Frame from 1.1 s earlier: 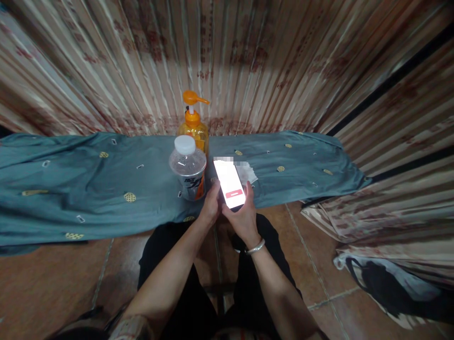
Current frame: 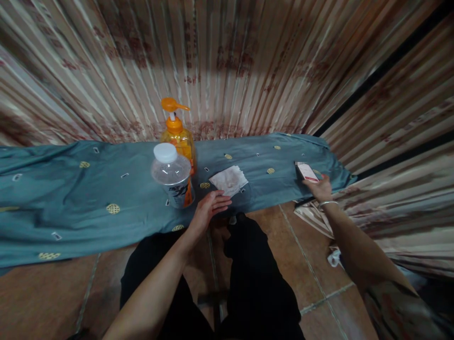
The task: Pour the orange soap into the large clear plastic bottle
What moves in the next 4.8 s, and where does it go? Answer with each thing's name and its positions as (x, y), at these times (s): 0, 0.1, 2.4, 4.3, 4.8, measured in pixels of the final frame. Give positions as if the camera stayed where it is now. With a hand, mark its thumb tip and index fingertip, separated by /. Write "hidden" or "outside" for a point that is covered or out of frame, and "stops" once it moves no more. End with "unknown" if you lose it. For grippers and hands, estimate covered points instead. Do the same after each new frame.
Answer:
smartphone: (304, 173) (309, 172) hidden (288, 159) (288, 159)
left hand: (214, 190)/(224, 193) (215, 190)/(224, 193) (217, 198)/(224, 200) (190, 187)/(151, 165) (190, 187)/(163, 169)

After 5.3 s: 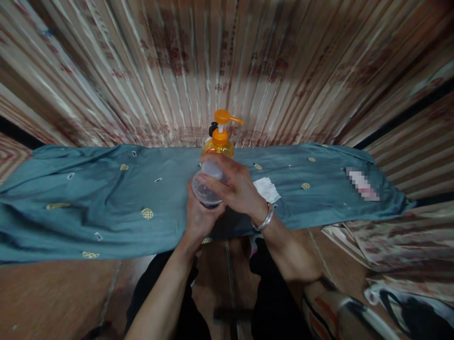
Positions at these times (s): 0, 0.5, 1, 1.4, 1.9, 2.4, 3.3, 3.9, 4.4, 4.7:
right hand: (194, 178)/(193, 163) (188, 179)/(199, 161) (195, 180)/(199, 172) (189, 179)/(199, 172) (191, 178)/(203, 166) (192, 184)/(195, 168) (192, 179)/(203, 158) (190, 184)/(200, 161) (193, 181)/(204, 157) (199, 178)/(205, 163)

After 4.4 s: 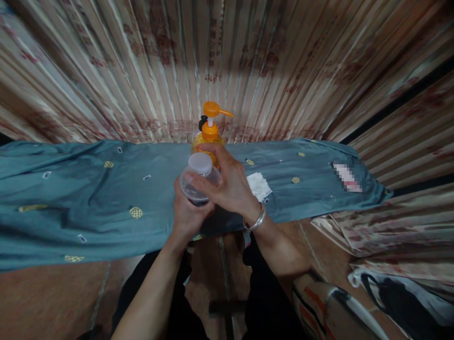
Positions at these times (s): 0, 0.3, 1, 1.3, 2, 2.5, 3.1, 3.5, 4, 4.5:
white bottle cap: (200, 162) (198, 163) (198, 162) (199, 162) (199, 161) (197, 162) (197, 163) (211, 145) (233, 225) (288, 198)
right hand: (182, 178)/(192, 152) (188, 173)/(194, 158) (185, 174)/(192, 153) (182, 174)/(195, 153) (180, 177)/(193, 148) (184, 174)/(194, 155) (186, 176)/(193, 150) (204, 156)/(210, 145) (230, 229)/(229, 217) (283, 197)/(285, 194)

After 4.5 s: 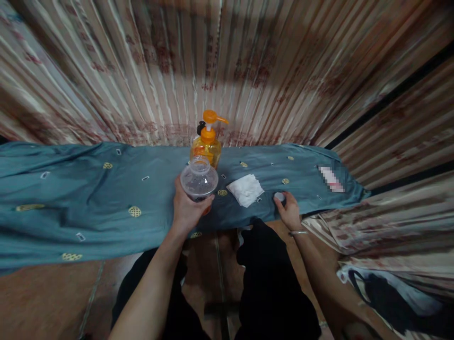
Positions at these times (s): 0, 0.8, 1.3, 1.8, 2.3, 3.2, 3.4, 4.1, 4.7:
orange soap bottle: (206, 152) (200, 147) (201, 148) (213, 151) (235, 156) (243, 177) stops
orange pump dispenser head: (209, 128) (208, 129) (207, 131) (224, 129) (250, 130) (252, 152) stops
left hand: (212, 194)/(188, 173) (171, 180)/(177, 168) (157, 176)/(161, 164) (247, 228)/(248, 194) (244, 195)/(226, 172) (249, 197)/(230, 178) stops
right hand: (274, 196)/(276, 194) (203, 146)/(210, 130) (199, 142)/(205, 135) (210, 139)/(216, 136) (235, 141)/(238, 140) (238, 166)/(244, 157) (244, 166)/(241, 160) (241, 167)/(240, 158) (244, 171)/(240, 158)

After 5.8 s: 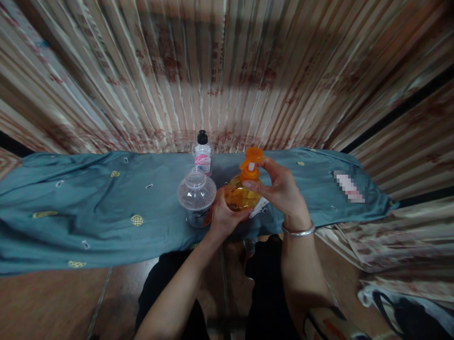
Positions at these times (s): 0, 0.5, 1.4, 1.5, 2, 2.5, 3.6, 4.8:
orange pump dispenser head: (251, 167) (251, 168) (251, 168) (251, 168) (252, 168) (319, 150) hidden (275, 177)
right hand: (240, 183)/(246, 169) (237, 184)/(243, 166) (236, 187)/(242, 162) (236, 183)/(243, 164) (238, 181)/(249, 170) (297, 164)/(305, 142) unknown

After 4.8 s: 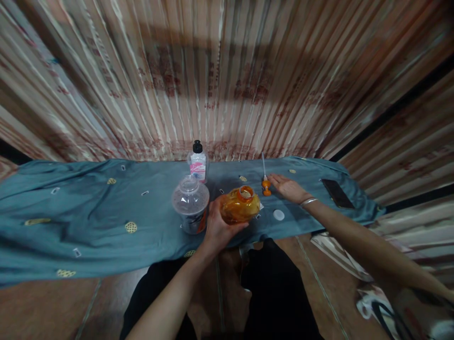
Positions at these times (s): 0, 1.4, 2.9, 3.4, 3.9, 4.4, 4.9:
large clear plastic bottle: (192, 203) (192, 203) (192, 198) (211, 194) (217, 193) (225, 191) (220, 185)
orange soap bottle: (239, 205) (238, 215) hidden (248, 185) (252, 181) (272, 178) (273, 168)
left hand: (245, 224)/(226, 197) (248, 238)/(225, 204) (204, 223)/(188, 212) (207, 223)/(192, 206) unknown
right hand: (278, 185)/(267, 178) (234, 252)/(233, 212) unknown

